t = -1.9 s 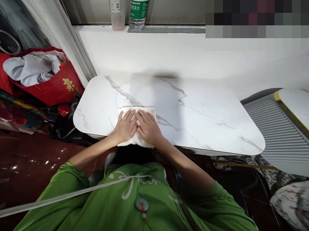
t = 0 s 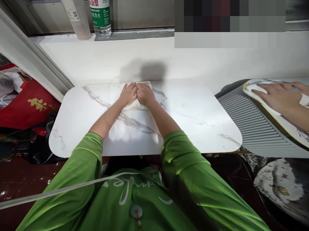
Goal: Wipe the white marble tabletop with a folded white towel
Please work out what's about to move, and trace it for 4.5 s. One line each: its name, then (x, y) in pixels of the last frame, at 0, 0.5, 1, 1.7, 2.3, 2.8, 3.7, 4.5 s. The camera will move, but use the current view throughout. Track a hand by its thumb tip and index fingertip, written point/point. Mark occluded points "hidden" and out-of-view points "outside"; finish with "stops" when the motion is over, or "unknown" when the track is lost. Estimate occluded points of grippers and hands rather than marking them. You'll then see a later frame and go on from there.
folded white towel: (137, 96) (152, 131) (154, 102) (178, 131) (167, 92) (198, 119) (184, 93) (154, 108)
left hand: (135, 92)/(138, 86) (155, 129)/(156, 117) (153, 99)/(156, 93) (183, 131)/(182, 119) (166, 88)/(168, 83) (202, 121)/(199, 111) (187, 90)/(188, 86) (154, 105)/(156, 97)
right hand: (139, 92)/(134, 88) (157, 128)/(151, 118) (157, 98)/(151, 93) (184, 130)/(176, 119) (169, 89)/(163, 85) (205, 120)/(194, 110) (190, 91)/(182, 85) (157, 104)/(150, 98)

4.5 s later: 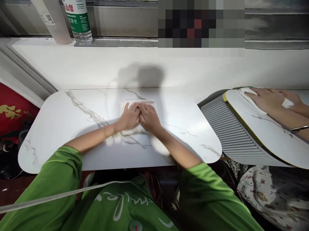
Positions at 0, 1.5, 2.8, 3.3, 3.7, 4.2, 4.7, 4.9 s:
folded white towel: (138, 117) (109, 102) (85, 111) (47, 150) (69, 105) (73, 130) (87, 122) (95, 104)
left hand: (138, 114)/(141, 106) (107, 101)/(111, 94) (82, 110)/(88, 103) (44, 148)/(54, 133) (68, 104)/(75, 98) (73, 132)/(77, 121) (85, 125)/(90, 115) (94, 104)/(98, 98)
right hand: (141, 113)/(135, 107) (111, 101)/(107, 97) (85, 109)/(85, 101) (44, 147)/(48, 132) (69, 103)/(70, 96) (74, 130)/(71, 122) (87, 124)/(84, 116) (96, 103)/(94, 98)

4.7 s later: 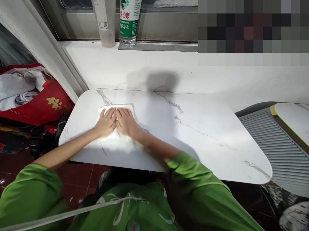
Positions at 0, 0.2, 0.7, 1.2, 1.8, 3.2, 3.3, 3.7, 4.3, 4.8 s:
folded white towel: (116, 119) (123, 103) (138, 134) (146, 121) (155, 129) (232, 153) (229, 144) (212, 106) (204, 143) (194, 123)
left hand: (115, 121)/(119, 113) (123, 102)/(126, 97) (139, 133)/(140, 123) (146, 120)/(151, 112) (156, 128)/(158, 118) (237, 155)/(234, 143) (235, 145)/(231, 134) (218, 104)/(217, 98) (210, 146)/(211, 133) (198, 122)/(202, 112)
right hand: (117, 120)/(114, 113) (126, 102)/(123, 97) (141, 133)/(136, 124) (148, 118)/(143, 111) (159, 127)/(153, 118) (239, 153)/(223, 138) (238, 144)/(222, 131) (220, 104)/(211, 96) (213, 144)/(207, 128) (203, 121)/(197, 111)

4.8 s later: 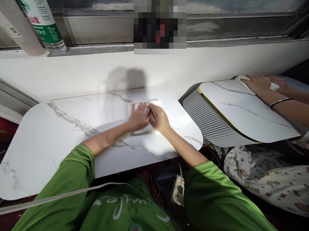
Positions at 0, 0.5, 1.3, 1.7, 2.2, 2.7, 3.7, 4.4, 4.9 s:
folded white towel: (146, 117) (140, 102) (126, 124) (122, 104) (114, 152) (107, 115) (90, 157) (86, 114) (63, 159)
left hand: (148, 115)/(150, 106) (142, 100)/(144, 94) (125, 121)/(129, 113) (120, 101)/(123, 97) (113, 150)/(118, 137) (104, 112)/(109, 106) (86, 155)/(93, 144) (82, 113)/(87, 107) (58, 157)/(67, 143)
right hand: (151, 114)/(146, 107) (145, 99)/(140, 94) (128, 122)/(125, 113) (123, 102)/(120, 96) (115, 152)/(113, 137) (108, 114)/(105, 106) (89, 159)/(86, 144) (85, 114)/(84, 106) (60, 160)/(59, 143)

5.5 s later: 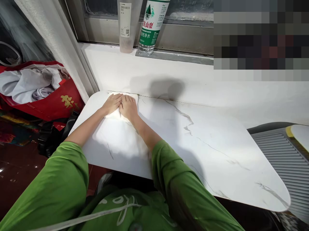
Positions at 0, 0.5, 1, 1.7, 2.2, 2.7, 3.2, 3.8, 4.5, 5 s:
folded white towel: (121, 105) (93, 138) (105, 105) (114, 131) (125, 135) (140, 110) (148, 157) (161, 112) (175, 156) (180, 115)
left hand: (121, 101)/(125, 99) (91, 135)/(99, 126) (104, 102)/(109, 99) (113, 128)/(118, 120) (123, 131)/(128, 124) (139, 107)/(143, 104) (149, 156)/(152, 146) (160, 107)/(165, 104) (178, 157)/(181, 145) (180, 112)/(184, 107)
right hand: (122, 104)/(122, 97) (92, 139)/(93, 125) (104, 105)/(106, 97) (114, 131)/(114, 119) (124, 136)/(123, 122) (143, 109)/(141, 102) (150, 158)/(148, 142) (165, 110)/(160, 102) (181, 159)/(175, 142) (185, 114)/(179, 106)

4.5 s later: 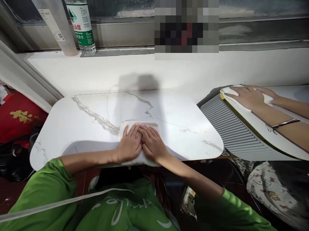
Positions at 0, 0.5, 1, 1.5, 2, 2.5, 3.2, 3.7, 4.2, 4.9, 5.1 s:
folded white towel: (139, 142) (141, 105) (158, 136) (155, 109) (168, 125) (188, 125) (177, 102) (167, 140) (163, 104) (152, 131) (151, 141)
left hand: (140, 142)/(143, 131) (139, 102)/(143, 97) (162, 136)/(163, 126) (155, 107)/(158, 102) (171, 124)/(170, 116) (190, 127)/(189, 118) (179, 99)/(180, 94) (171, 140)/(173, 131) (165, 102)/(168, 97) (156, 130)/(156, 120) (156, 143)/(156, 130)
right hand: (143, 143)/(136, 130) (143, 103)/(138, 97) (164, 136)/(156, 124) (157, 106)/(152, 100) (173, 125)/(165, 116) (192, 123)/(183, 117) (180, 99)/(176, 93) (174, 139)/(170, 124) (166, 103)/(162, 96) (157, 129)/(151, 117) (155, 140)/(149, 127)

